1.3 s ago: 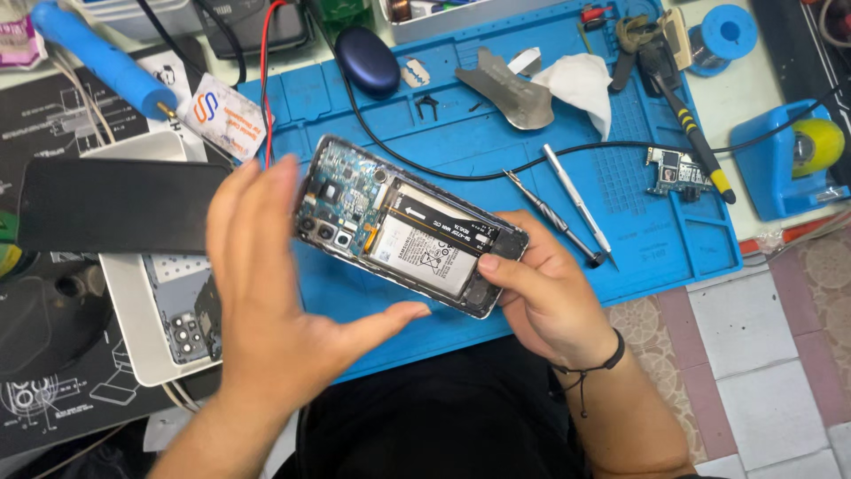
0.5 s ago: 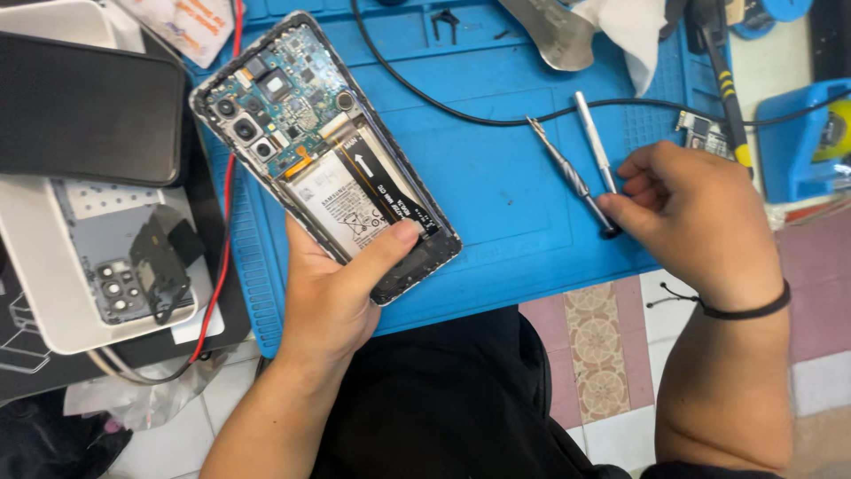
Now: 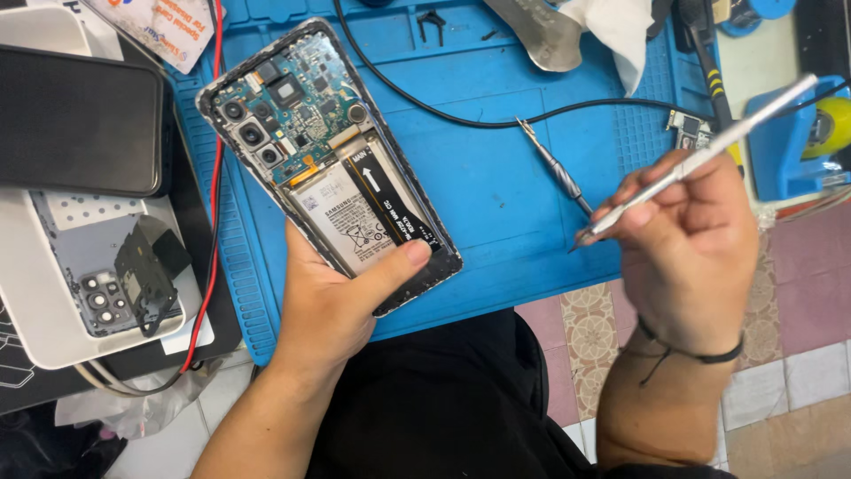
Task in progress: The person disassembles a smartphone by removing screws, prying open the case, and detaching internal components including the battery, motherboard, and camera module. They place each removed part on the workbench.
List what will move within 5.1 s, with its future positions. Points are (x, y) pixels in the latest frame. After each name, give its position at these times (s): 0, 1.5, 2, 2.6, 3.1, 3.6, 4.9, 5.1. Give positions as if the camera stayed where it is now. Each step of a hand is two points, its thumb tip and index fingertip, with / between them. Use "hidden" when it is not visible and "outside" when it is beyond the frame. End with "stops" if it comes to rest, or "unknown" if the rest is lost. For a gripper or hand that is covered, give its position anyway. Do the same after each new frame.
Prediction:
opened Samsung smartphone: (330, 168) (325, 180) (327, 175) (333, 168) (346, 174) (351, 183) (343, 170) (345, 172)
silver craft knife: (698, 160) (536, 220) (531, 206) (621, 171) (574, 201) stops
black loudspeaker module: (422, 281) (422, 281) (422, 281) (422, 281) (410, 281) (412, 288) (408, 307) (397, 324)
left hand: (420, 249)/(377, 178) (420, 267)/(360, 195) (412, 256)/(355, 187) (400, 232)/(368, 176) (402, 226)/(371, 174) (402, 235)/(376, 184) (387, 219)/(373, 173) (391, 226)/(379, 173)
right hand: (631, 206)/(655, 186) (507, 244)/(524, 221) (507, 237)/(520, 211) (647, 210)/(659, 170) (453, 284)/(429, 241) (452, 296)/(433, 251) (453, 319)/(436, 286) (444, 340)/(430, 319)

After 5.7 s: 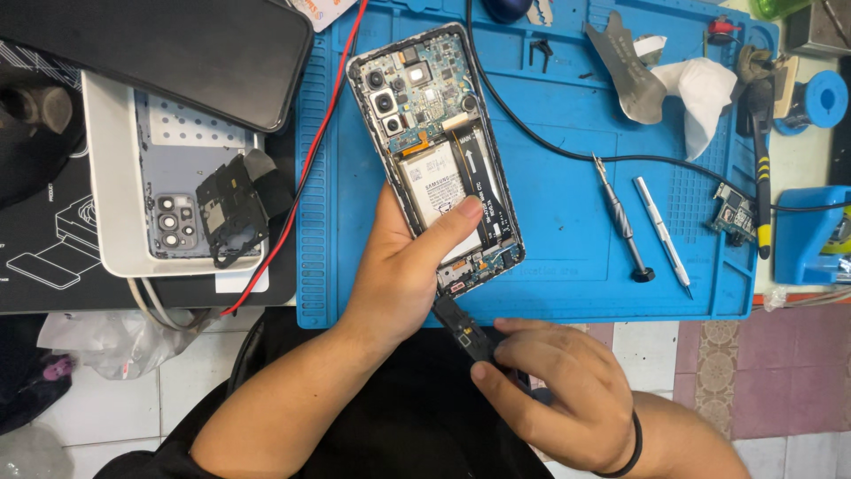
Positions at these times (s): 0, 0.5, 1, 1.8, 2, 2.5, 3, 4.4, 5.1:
opened Samsung smartphone: (436, 160) (431, 157) (432, 164) (453, 174) (453, 173) (451, 194) (461, 209) (388, 154) (390, 169)
silver craft knife: (664, 233) (664, 233) (664, 233) (664, 233) (664, 233) (664, 233) (664, 233) (662, 226) (667, 178)
black loudspeaker module: (472, 337) (606, 247) (533, 184) (526, 175) stops
left hand: (468, 208)/(455, 162) (469, 208)/(455, 155) (463, 216)/(449, 163) (476, 221)/(473, 183) (473, 219)/(469, 181) (443, 267)/(481, 192) (465, 310)/(520, 235) (399, 218)/(435, 162) (394, 221)/(422, 161)
right hand: (484, 372)/(482, 368) (614, 275)/(648, 275) (547, 210)/(553, 182) (507, 302)/(479, 271) (510, 297)/(488, 264) (512, 343)/(491, 301) (514, 384)/(498, 336) (672, 257)/(675, 246) (670, 187)/(688, 179)

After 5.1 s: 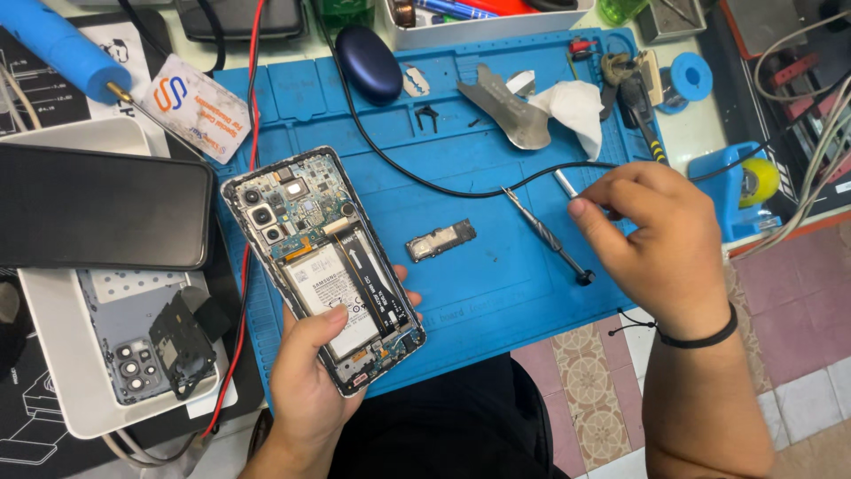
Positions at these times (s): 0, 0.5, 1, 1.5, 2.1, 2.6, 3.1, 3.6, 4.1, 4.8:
opened Samsung smartphone: (323, 269) (276, 265) (254, 260) (248, 220) (271, 279) (345, 250) (340, 250) (335, 238) (347, 236) (349, 236)
long metal tweezers: hidden hidden hidden outside outside (835, 116) (728, 210) (570, 350) (558, 339) (554, 334)
left hand: (337, 315)/(354, 249) (306, 302)/(332, 238) (327, 268)/(348, 236) (312, 257)/(329, 226) (298, 304)/(314, 257) (362, 293)/(361, 227) (352, 300)/(369, 229) (348, 307)/(369, 230) (352, 314)/(374, 236) (354, 314)/(370, 235)
right hand: (573, 208)/(585, 198) (547, 259)/(557, 236) (827, 206)/(833, 206) outside outside unknown

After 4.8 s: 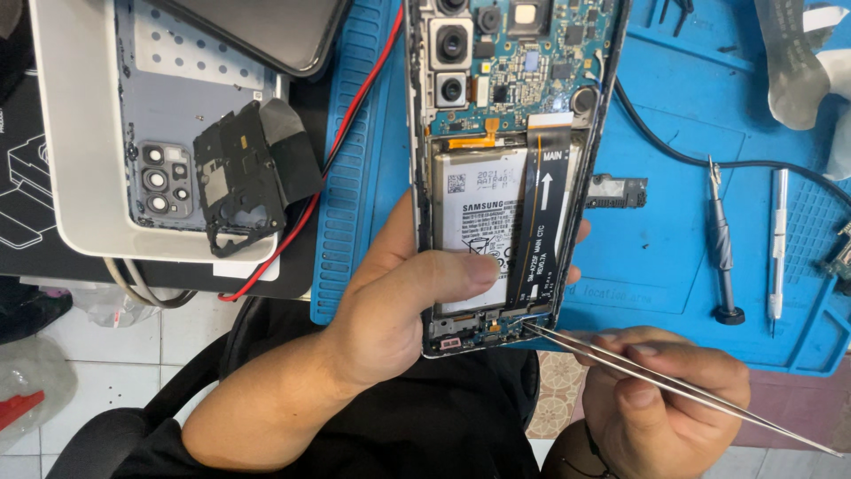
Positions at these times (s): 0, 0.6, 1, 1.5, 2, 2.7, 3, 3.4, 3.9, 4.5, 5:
opened Samsung smartphone: (505, 160) (506, 158) (506, 158) (508, 158) (508, 160) (510, 153) (512, 155) (511, 159) (523, 247) (525, 253) (532, 261)
long metal tweezers: (675, 387) (683, 384) (680, 379) (679, 380) (678, 379) (678, 373) (669, 370) (668, 371) outside (779, 220) (785, 218)
left hand: (470, 270)/(527, 170) (470, 271)/(522, 171) (471, 270)/(520, 176) (472, 269)/(526, 177) (474, 269)/(529, 178) (476, 262)/(532, 172) (478, 261)/(533, 172) (474, 262)/(532, 176) (469, 335)/(542, 253) (466, 332)/(542, 256) (470, 337)/(542, 264)
right hand: (644, 384)/(650, 362) (647, 380)/(652, 359) (642, 375)/(645, 354) (638, 378)/(642, 360) (638, 376)/(642, 360) (646, 375)/(643, 354) (634, 369)/(632, 352) (651, 374)/(643, 355) (706, 289)/(710, 244) (638, 255)/(648, 207) (653, 237)/(663, 216)

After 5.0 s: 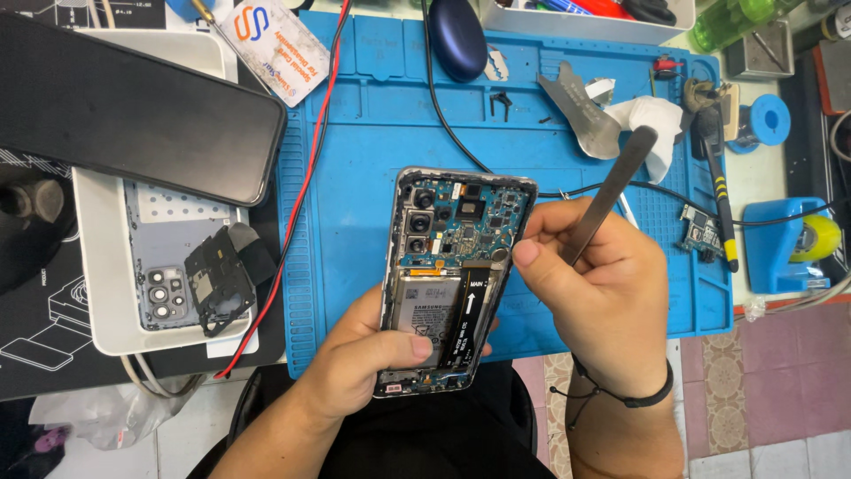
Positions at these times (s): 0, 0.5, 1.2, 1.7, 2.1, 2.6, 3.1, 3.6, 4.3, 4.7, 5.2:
opened Samsung smartphone: (449, 282) (461, 298) (467, 299) (462, 289) (466, 292) (462, 289) (455, 281) (451, 275) (443, 257) (449, 266) (446, 268)
long metal tweezers: (596, 216) (602, 223) (606, 224) (594, 218) (597, 214) (592, 217) (578, 211) (655, 214) (677, 225) (677, 269) (677, 269)
left hand: (417, 347)/(464, 285) (431, 355)/(472, 309) (435, 356)/(470, 315) (428, 349)/(474, 298) (431, 351)/(465, 305) (428, 349)/(469, 302) (419, 340)/(470, 289) (418, 333)/(469, 279) (419, 312)/(459, 251) (427, 321)/(463, 259) (430, 327)/(455, 261)
right hand: (520, 246)/(525, 232) (528, 253)/(535, 239) (534, 255)/(538, 243) (521, 255)/(536, 241) (524, 256)/(538, 249) (521, 256)/(535, 251) (520, 246)/(524, 231) (642, 248)/(621, 206) (682, 253)/(700, 239) (600, 269)/(617, 253) (452, 292)/(474, 254)

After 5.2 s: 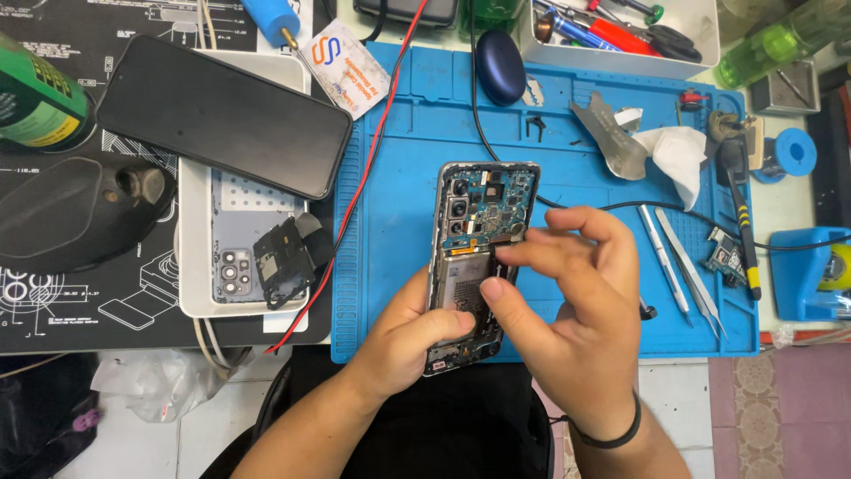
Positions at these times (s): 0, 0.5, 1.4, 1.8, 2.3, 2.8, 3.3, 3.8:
opened Samsung smartphone: (479, 266) (501, 288) (548, 277) (552, 276) (561, 276) (566, 277) (502, 275) (494, 278)
left hand: (461, 317)/(487, 261) (503, 365)/(500, 240) (573, 372)/(551, 259) (562, 352)/(557, 257) (569, 349)/(566, 259) (574, 349)/(573, 259) (490, 343)/(510, 243) (460, 332)/(502, 272)
right hand: (486, 283)/(508, 248) (492, 350)/(524, 258) (594, 326)/(560, 284) (604, 308)/(558, 248) (608, 308)/(556, 254) (610, 309)/(562, 251) (546, 324)/(556, 272) (492, 287)/(506, 270)

